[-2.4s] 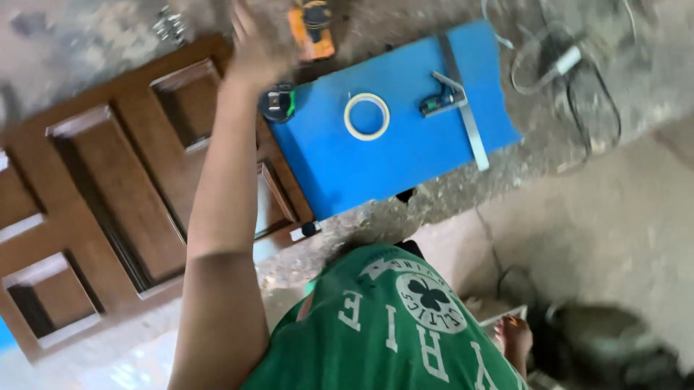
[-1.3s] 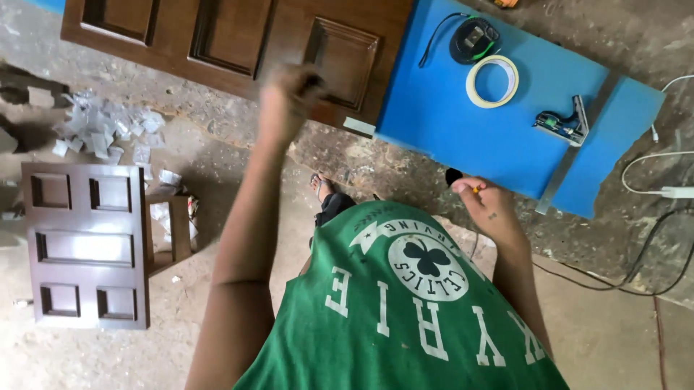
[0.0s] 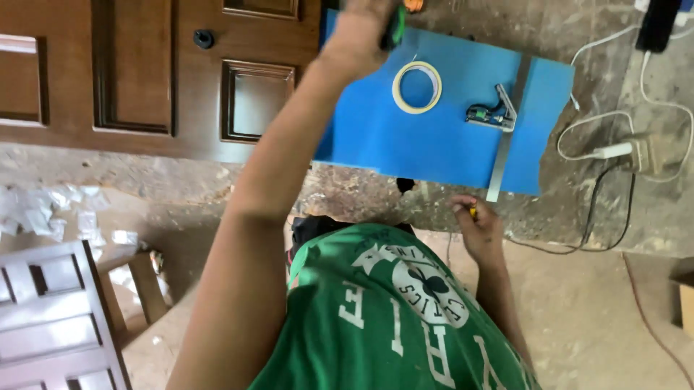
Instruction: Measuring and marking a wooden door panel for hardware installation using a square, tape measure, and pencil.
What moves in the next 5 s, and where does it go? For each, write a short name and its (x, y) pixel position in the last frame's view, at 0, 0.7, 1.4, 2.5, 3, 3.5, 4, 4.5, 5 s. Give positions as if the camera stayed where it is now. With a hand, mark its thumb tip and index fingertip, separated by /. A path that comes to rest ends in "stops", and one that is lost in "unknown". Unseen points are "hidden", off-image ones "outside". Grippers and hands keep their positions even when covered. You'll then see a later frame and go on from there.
green and black tape measure: (393, 26) (244, 179) (176, 140) (176, 139) (177, 136) (174, 137) (174, 137) (165, 141) (161, 144)
yellow pencil: (473, 212) (382, 157) (415, 155) (412, 158) (416, 156) (427, 161) (388, 160) (362, 145) (350, 161)
left hand: (385, 50)/(396, 1) (265, 191)/(255, 161) (201, 150)/(201, 146) (197, 144)/(201, 140) (197, 141)/(202, 139) (194, 144)/(200, 139) (197, 142)/(201, 140) (195, 146)/(201, 143) (192, 148)/(199, 144)
right hand: (459, 204)/(450, 199) (362, 163)/(374, 164) (391, 151)/(398, 147) (390, 153)/(399, 148) (394, 154)/(400, 146) (416, 149)/(414, 146) (369, 152)/(369, 152) (348, 154)/(356, 151) (352, 165)/(339, 157)

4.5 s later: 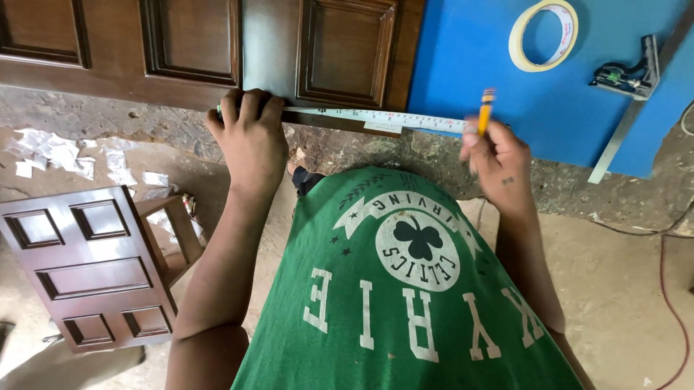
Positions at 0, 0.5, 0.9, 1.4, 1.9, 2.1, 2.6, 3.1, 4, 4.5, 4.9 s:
yellow pencil: (484, 119) (466, 140) (443, 137) (423, 142) (415, 139) (416, 143) (413, 140) (413, 141) (468, 168) (472, 163) (477, 146)
left hand: (271, 109)/(278, 105) (268, 112)/(275, 106) (263, 122)/(274, 106) (262, 121)/(271, 111) (262, 124)/(271, 112) (264, 124)/(272, 112) (263, 123)/(273, 112) (262, 123)/(273, 109) (260, 120)/(275, 106) (262, 117)/(276, 108) (266, 112)/(279, 105)
right hand: (467, 131)/(470, 126) (471, 146)/(451, 133) (434, 136)/(426, 135) (397, 134)/(393, 126) (396, 131)/(392, 125) (395, 134)/(391, 128) (395, 132)/(390, 127) (399, 131)/(395, 125) (456, 159)/(441, 158) (474, 148)/(487, 115) (480, 157)/(455, 131)

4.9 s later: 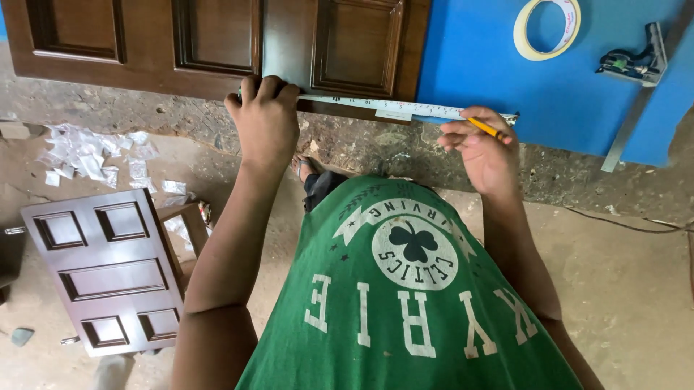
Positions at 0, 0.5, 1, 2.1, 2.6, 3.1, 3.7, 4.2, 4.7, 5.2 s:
yellow pencil: (484, 127) (427, 148) (462, 140) (451, 126) (449, 130) (439, 132) stops
right hand: (486, 136)/(462, 114) (418, 142)/(411, 134) (445, 127)/(438, 111) (433, 118)/(434, 116) (431, 122)/(431, 120) (416, 121)/(420, 120) stops

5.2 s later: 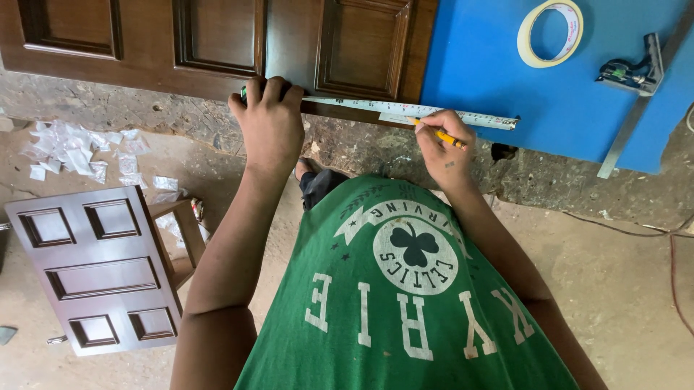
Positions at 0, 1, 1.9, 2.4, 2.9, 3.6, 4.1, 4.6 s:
green and black tape measure: (265, 93) (265, 95) (355, 302) (360, 219) (377, 183) (385, 152) stops
yellow pencil: (440, 134) (477, 124) (462, 69) (417, 77) (412, 86) (417, 89) (450, 52) (450, 61)
left hand: (289, 98)/(298, 96) (292, 103)/(299, 98) (344, 291)/(341, 286) (363, 200)/(368, 197) (384, 167)/(387, 158) (389, 138)/(393, 122) (390, 144)/(401, 133) (391, 146)/(399, 131)
right hand: (420, 124)/(420, 122) (461, 109)/(461, 104) (445, 72)/(442, 64) (396, 98)/(393, 83) (393, 108)/(394, 95) (398, 107)/(396, 99) (429, 63)/(422, 61) (426, 85)/(424, 80)

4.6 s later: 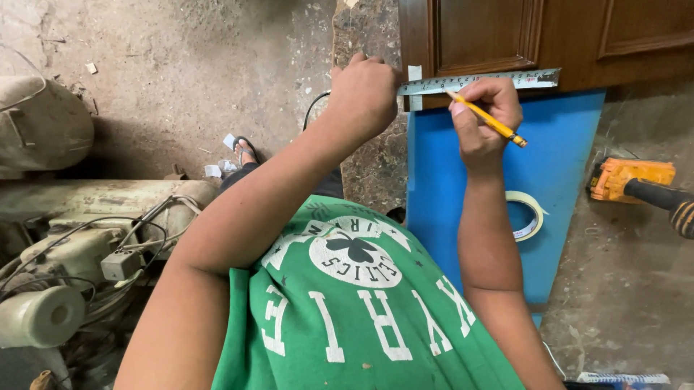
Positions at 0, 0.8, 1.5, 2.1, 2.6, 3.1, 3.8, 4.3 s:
yellow pencil: (487, 118) (465, 107) stops
left hand: (377, 96)/(395, 100) (384, 89)/(397, 95) (387, 97)/(394, 101) stops
right hand: (457, 102)/(462, 98) (446, 99)/(451, 97) (449, 106)/(459, 106) (442, 101)/(447, 104) stops

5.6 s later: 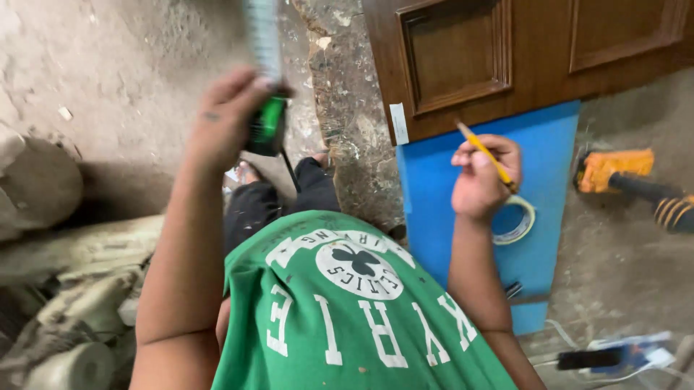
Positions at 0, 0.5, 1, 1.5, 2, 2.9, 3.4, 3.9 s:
green and black tape measure: (267, 124) (175, 141) (124, 67) (143, 62) (138, 60) (208, 67) (169, 73) (171, 70)
yellow pencil: (487, 156) (427, 190) (411, 191) (413, 190) (415, 188) (420, 192) (411, 185) (410, 184)
left hand: (275, 86)/(282, 94) (192, 117)/(190, 125) (163, 70)/(156, 69) (176, 59)/(169, 68) (171, 54)/(162, 66) (264, 77)/(253, 40) (223, 83)/(204, 58) (226, 80)/(205, 56)
right hand: (476, 157)/(482, 147) (421, 163)/(423, 170) (411, 164)/(407, 173) (415, 168)/(413, 171) (417, 168)/(413, 170) (419, 163)/(422, 170) (409, 156)/(408, 165) (410, 156)/(410, 163)

